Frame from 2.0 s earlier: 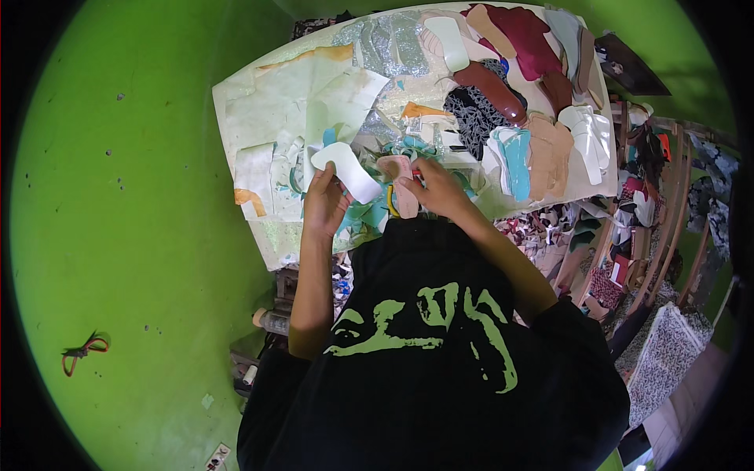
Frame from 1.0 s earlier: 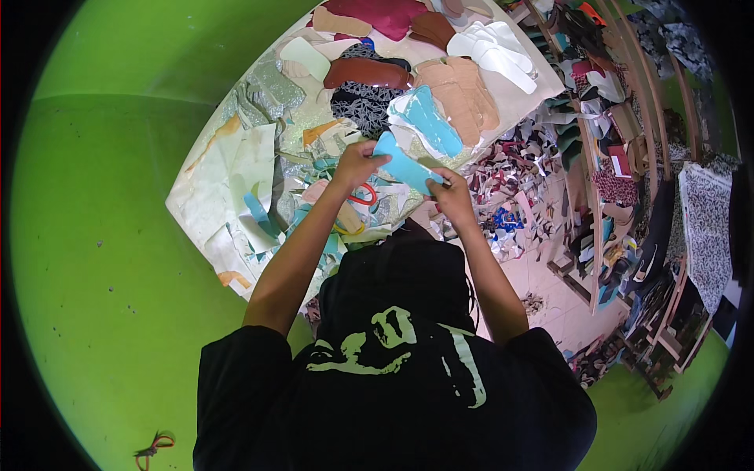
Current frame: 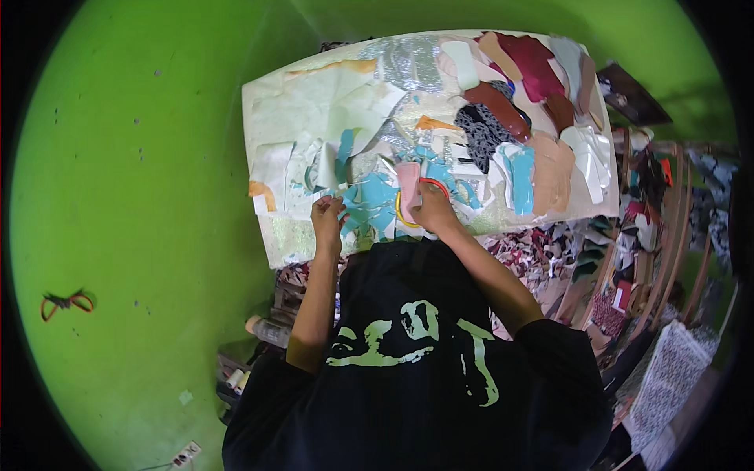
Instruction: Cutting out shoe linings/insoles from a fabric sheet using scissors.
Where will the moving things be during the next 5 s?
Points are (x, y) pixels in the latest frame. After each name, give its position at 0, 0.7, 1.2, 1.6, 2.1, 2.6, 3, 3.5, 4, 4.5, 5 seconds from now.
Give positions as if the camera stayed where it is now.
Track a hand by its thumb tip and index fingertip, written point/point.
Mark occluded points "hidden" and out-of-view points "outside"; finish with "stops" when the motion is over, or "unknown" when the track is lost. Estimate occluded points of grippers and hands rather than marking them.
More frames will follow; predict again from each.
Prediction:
pink insole template: (409, 188) (438, 158) (444, 147) (444, 147) (414, 154) (352, 163) (327, 185) (322, 177) (319, 180) (320, 167) (318, 163)
large teal fabric sheet with white backing: (358, 121) (359, 139) (352, 139) (313, 113) (299, 122) stops
small teal fabric piece with white backing: (375, 200) (375, 200) (375, 200) (375, 200) (371, 209) (329, 185) (331, 189) (321, 176) (315, 177) (314, 168) (311, 165)
left hand: (340, 199)/(333, 194) (346, 188)/(364, 186) (332, 178)/(351, 176) (339, 172)/(340, 164) (357, 201)/(354, 191) (329, 196)/(327, 167) (318, 192)/(321, 164) (300, 164)/(316, 153) (296, 162)/(308, 151) (290, 161)/(309, 147) (281, 153)/(305, 138)
right hand: (412, 207)/(421, 192) (438, 184)/(430, 183) (397, 197)/(401, 189) (427, 187)/(435, 175) (422, 174)/(422, 174) (371, 197)/(377, 182) (351, 214)/(354, 200) (347, 202)/(352, 187) (341, 222)/(333, 186) (338, 210)/(335, 174) (339, 202)/(336, 172)

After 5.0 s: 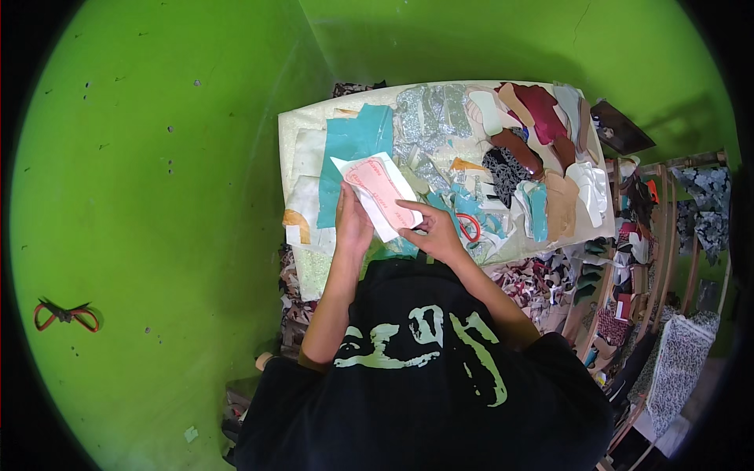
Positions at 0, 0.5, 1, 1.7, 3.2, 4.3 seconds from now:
pink insole template: (382, 194) (392, 198) (391, 201) (394, 207) (411, 216) (388, 210)
scissors with red and yellow handles: (458, 221) (458, 221) (458, 221) (458, 221) (458, 221) (444, 226)
small teal fabric piece with white backing: (379, 195) (394, 202) (395, 205) (396, 208) (423, 216) (420, 220)
left hand: (344, 182)/(363, 171) (353, 180)/(371, 173) (352, 180)/(372, 175) (364, 184)/(378, 174) (409, 249)/(401, 236) (414, 232)/(395, 212)
right hand: (400, 231)/(399, 204) (404, 230)/(403, 190) (406, 232)/(399, 196) (409, 239)/(398, 201) (422, 188)/(422, 162) (441, 217)/(442, 204)

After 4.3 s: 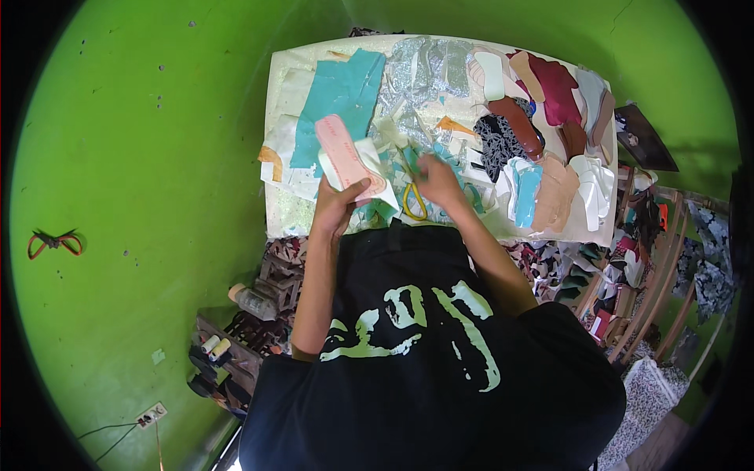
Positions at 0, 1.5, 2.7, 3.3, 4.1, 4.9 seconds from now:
pink insole template: (345, 157) (302, 145) (288, 125) (300, 117) (295, 113) (304, 115)
scissors with red and yellow handles: (415, 185) (406, 178) (314, 184) (332, 185) (342, 192) (348, 210)
small teal fabric piece with white backing: (362, 172) (318, 155) (299, 124) (308, 116) (307, 114) (310, 130)
left hand: (370, 184)/(358, 161) (322, 172)/(314, 144) (321, 129)/(289, 115) (330, 135)/(306, 106) (324, 139)/(308, 106) (317, 156)/(316, 111)
right hand: (414, 174)/(419, 161) (419, 176)/(417, 185) (323, 196)/(335, 182) (341, 197)/(349, 183) (341, 214)/(351, 198) (340, 239)/(361, 220)

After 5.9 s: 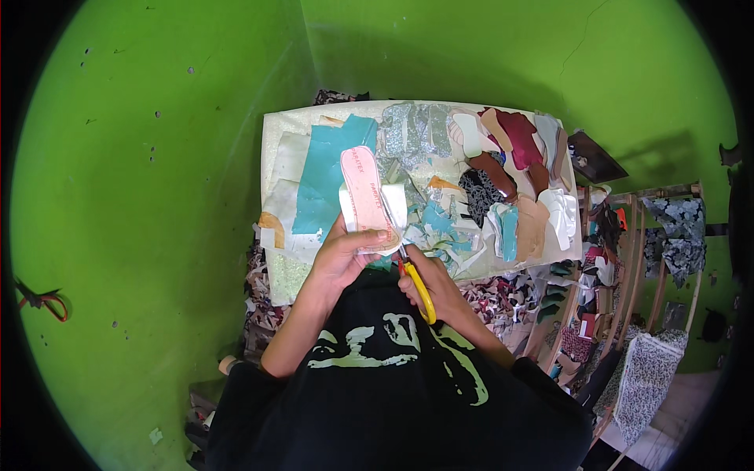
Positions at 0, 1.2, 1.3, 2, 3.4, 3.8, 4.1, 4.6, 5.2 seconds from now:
pink insole template: (368, 198) (377, 208) (376, 210) (378, 211) (386, 219) (391, 222) (391, 224) (398, 235) (383, 224)
scissors with red and yellow handles: (406, 261) (412, 264) (413, 263) (411, 264) (419, 271) (421, 269) (423, 266) (435, 241) (446, 237)
small teal fabric piece with white backing: (373, 212) (380, 209) (380, 209) (379, 206) (390, 207) (394, 212) (389, 219) (395, 227) (378, 224)
left hand: (382, 233)/(374, 202) (398, 246)/(379, 187) (400, 246)/(378, 186) (407, 247)/(379, 190) (409, 254)/(389, 198) (411, 259)/(392, 203) (411, 261)/(393, 202) (416, 281)/(406, 211) (406, 262)/(385, 204)
right hand: (393, 281)/(400, 260) (400, 275)/(406, 264) (402, 274)/(404, 260) (398, 272)/(401, 260) (398, 268)/(399, 247) (403, 266)/(403, 249) (408, 268)/(409, 254) (427, 258)/(425, 250) (416, 262)/(420, 239)

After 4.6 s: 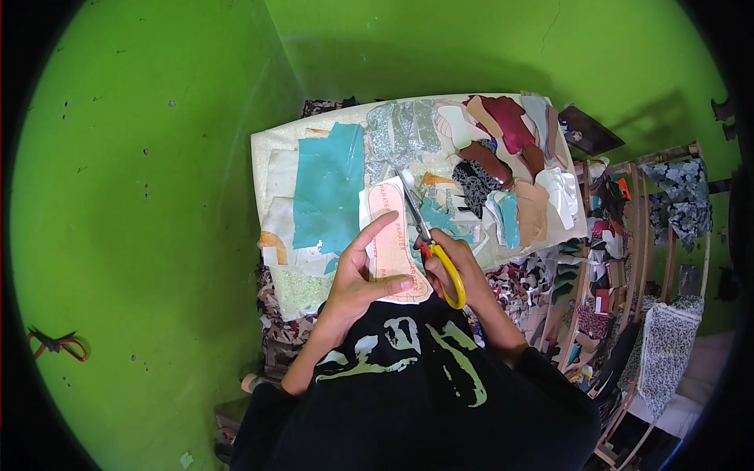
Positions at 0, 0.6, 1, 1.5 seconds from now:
pink insole template: (390, 241) (375, 231) (375, 243) (370, 254)
scissors with red and yellow handles: (429, 243) (440, 237) (426, 244) (413, 257)
small teal fabric piece with white backing: (385, 234) (370, 232) (371, 237) (367, 243)
left hand: (413, 285)/(396, 216) (403, 266)/(375, 211) (378, 232)/(364, 202) (379, 234)/(369, 206)
right hand: (421, 261)/(421, 252) (412, 265)/(415, 241) (398, 274)/(406, 246) (402, 282)/(407, 257)

